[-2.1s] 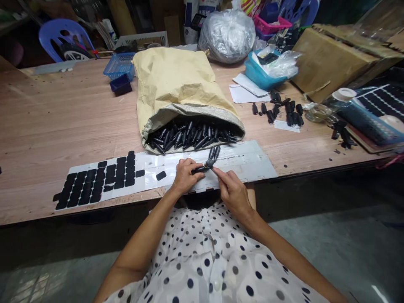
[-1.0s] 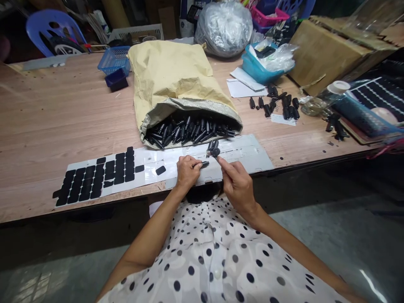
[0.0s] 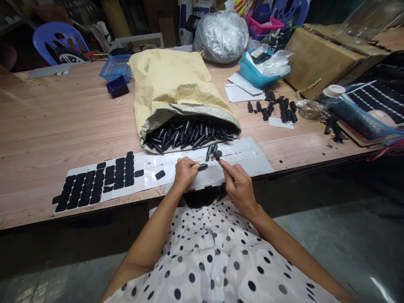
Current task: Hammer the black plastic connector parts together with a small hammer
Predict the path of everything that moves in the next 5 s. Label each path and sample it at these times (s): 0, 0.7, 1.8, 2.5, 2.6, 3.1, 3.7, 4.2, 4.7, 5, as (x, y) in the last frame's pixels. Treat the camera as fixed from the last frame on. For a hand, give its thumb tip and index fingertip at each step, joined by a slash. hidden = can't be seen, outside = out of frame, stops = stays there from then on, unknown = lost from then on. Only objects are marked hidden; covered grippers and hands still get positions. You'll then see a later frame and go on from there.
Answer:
small hammer: (218, 157) (213, 159) (233, 150) (231, 150) (230, 151) (231, 151) (231, 151) (210, 160) (209, 162) (242, 143)
black plastic connector: (201, 167) (202, 169) (193, 164) (194, 167) (195, 168) (193, 169) (200, 166) stops
left hand: (196, 164)/(200, 166) (199, 168)/(202, 169) (195, 161)/(194, 166) (196, 170)/(198, 167) (195, 170)/(199, 166) (193, 170)/(196, 166) (202, 170)/(199, 165) stops
right hand: (225, 169)/(216, 160) (222, 175)/(211, 163) (235, 162)/(232, 154) (229, 163)/(230, 154) (229, 163)/(229, 154) (229, 164)/(230, 154) (230, 164)/(230, 155) (218, 172)/(208, 164) (219, 171)/(210, 165) (243, 157)/(239, 148)

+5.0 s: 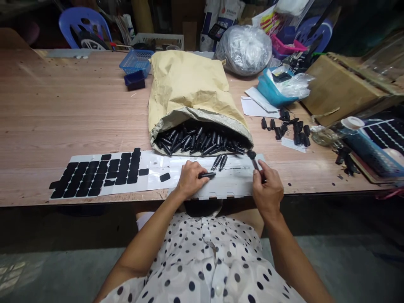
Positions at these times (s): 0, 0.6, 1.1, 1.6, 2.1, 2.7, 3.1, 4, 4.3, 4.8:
small hammer: (253, 157) (256, 158) (255, 158) (258, 158) (212, 170) (214, 169) (262, 153) (267, 154) stops
black plastic connector: (217, 162) (217, 162) (216, 159) (203, 171) (201, 171) (202, 172) (203, 172) hidden hidden hidden
black plastic connector: (223, 162) (223, 162) (223, 162) (223, 162) (223, 162) (223, 162) (223, 162) (223, 162) (223, 162) (213, 167)
left hand: (209, 178)/(210, 176) (200, 212)/(199, 208) (214, 162)/(214, 157) (200, 174)/(203, 170) (205, 175)/(207, 171) (205, 175)/(207, 171) (203, 175)/(204, 171) (195, 204)/(202, 206) (211, 184)/(212, 182) (212, 170)/(212, 168)
right hand: (252, 172)/(249, 161) (263, 170)/(259, 163) (262, 170)/(258, 164) (264, 170)/(262, 163) (223, 184)/(213, 172) (225, 183)/(215, 173) (267, 167)/(263, 159) (272, 166)/(270, 160) (271, 166)/(269, 160) (268, 165)/(268, 159)

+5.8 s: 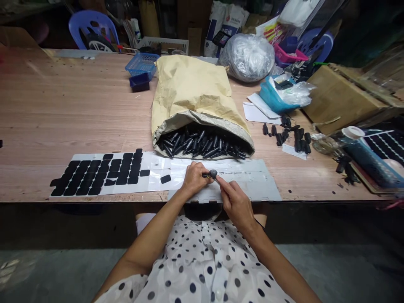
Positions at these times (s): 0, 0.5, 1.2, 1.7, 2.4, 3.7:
small hammer: (213, 175) (234, 167) (268, 161) (268, 161) (267, 160) (214, 175)
black plastic connector: (206, 175) (210, 175) (207, 201) hidden hidden hidden
black plastic connector: hidden hidden hidden hidden (204, 161) (203, 176)
left hand: (211, 179)/(212, 178) (210, 178)/(211, 175) (205, 205)/(207, 202) (203, 170)/(202, 167) (200, 161)/(197, 162) (206, 178)/(210, 175)
right hand: (223, 187)/(214, 175) (241, 181)/(234, 169) (273, 172)/(271, 166) (272, 172)/(271, 166) (269, 170)/(268, 165) (223, 186)/(214, 175)

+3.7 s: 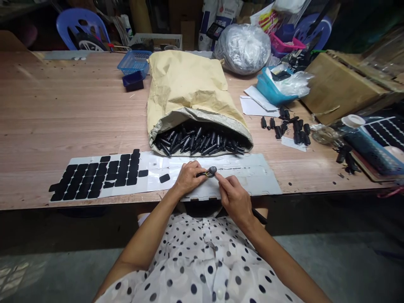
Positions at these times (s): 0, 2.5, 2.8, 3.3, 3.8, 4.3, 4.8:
small hammer: (213, 172) (273, 160) (270, 160) (269, 159) (268, 159) (250, 159) (214, 172)
black plastic connector: hidden hidden (165, 151) (174, 154) (210, 171) (210, 172) (206, 171)
left hand: (205, 175)/(209, 172) (248, 197)/(272, 205) (161, 149)/(169, 150) (177, 156)/(178, 155) (212, 175)/(213, 168) (211, 175)/(213, 171) (212, 174)/(213, 172)
right hand: (222, 183)/(213, 172) (272, 169)/(274, 163) (272, 168)/(272, 163) (272, 167)/(272, 162) (271, 167)/(270, 162) (254, 170)/(249, 161) (222, 179)/(214, 170)

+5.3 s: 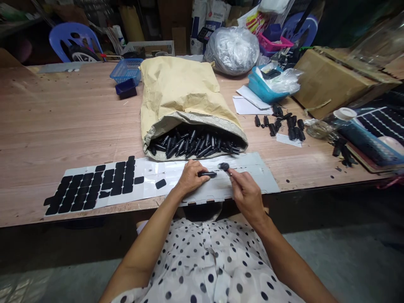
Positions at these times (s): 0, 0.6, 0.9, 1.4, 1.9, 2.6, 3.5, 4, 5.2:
small hammer: (225, 168) (266, 157) (266, 157) (268, 157) (268, 158) (265, 157) (220, 173) (217, 172) (262, 156)
black plastic connector: (207, 174) (207, 174) (211, 190) (208, 212) hidden hidden hidden hidden hidden
black plastic connector: hidden hidden hidden hidden hidden (181, 162) (209, 175) (208, 174) (212, 173)
left hand: (208, 177)/(209, 175) (209, 177)/(208, 175) (212, 193)/(210, 193) (206, 218)/(209, 216) (208, 205)/(211, 195) (183, 165)/(183, 161) (209, 178)/(212, 174) (208, 177)/(213, 175) (206, 171)/(204, 181)
right hand: (232, 178)/(224, 169) (270, 166)/(268, 160) (270, 166)/(268, 160) (272, 167)/(270, 161) (271, 165)/(270, 160) (270, 166)/(268, 160) (226, 183)/(219, 172) (224, 183)/(215, 172) (267, 164)/(265, 158)

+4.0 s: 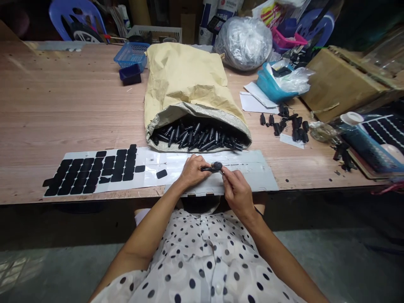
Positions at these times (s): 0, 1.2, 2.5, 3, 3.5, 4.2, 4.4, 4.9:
small hammer: (218, 167) (263, 155) (262, 154) (268, 152) (213, 166) (247, 156) (262, 155) (263, 156)
black plastic connector: hidden hidden (178, 143) (205, 168) (204, 169) (206, 170) (205, 169) (206, 203)
left hand: (208, 172)/(213, 170) (207, 166)/(204, 176) (183, 145)/(181, 144) (204, 170)/(205, 167) (207, 171)/(208, 168) (205, 174)/(204, 168) (205, 172)/(206, 169) (202, 206)/(206, 205)
right hand: (225, 178)/(216, 166) (267, 163)/(265, 158) (265, 163)/(264, 158) (269, 161)/(265, 155) (220, 175)/(212, 167) (252, 165)/(247, 159) (267, 163)/(264, 158) (266, 164)/(265, 159)

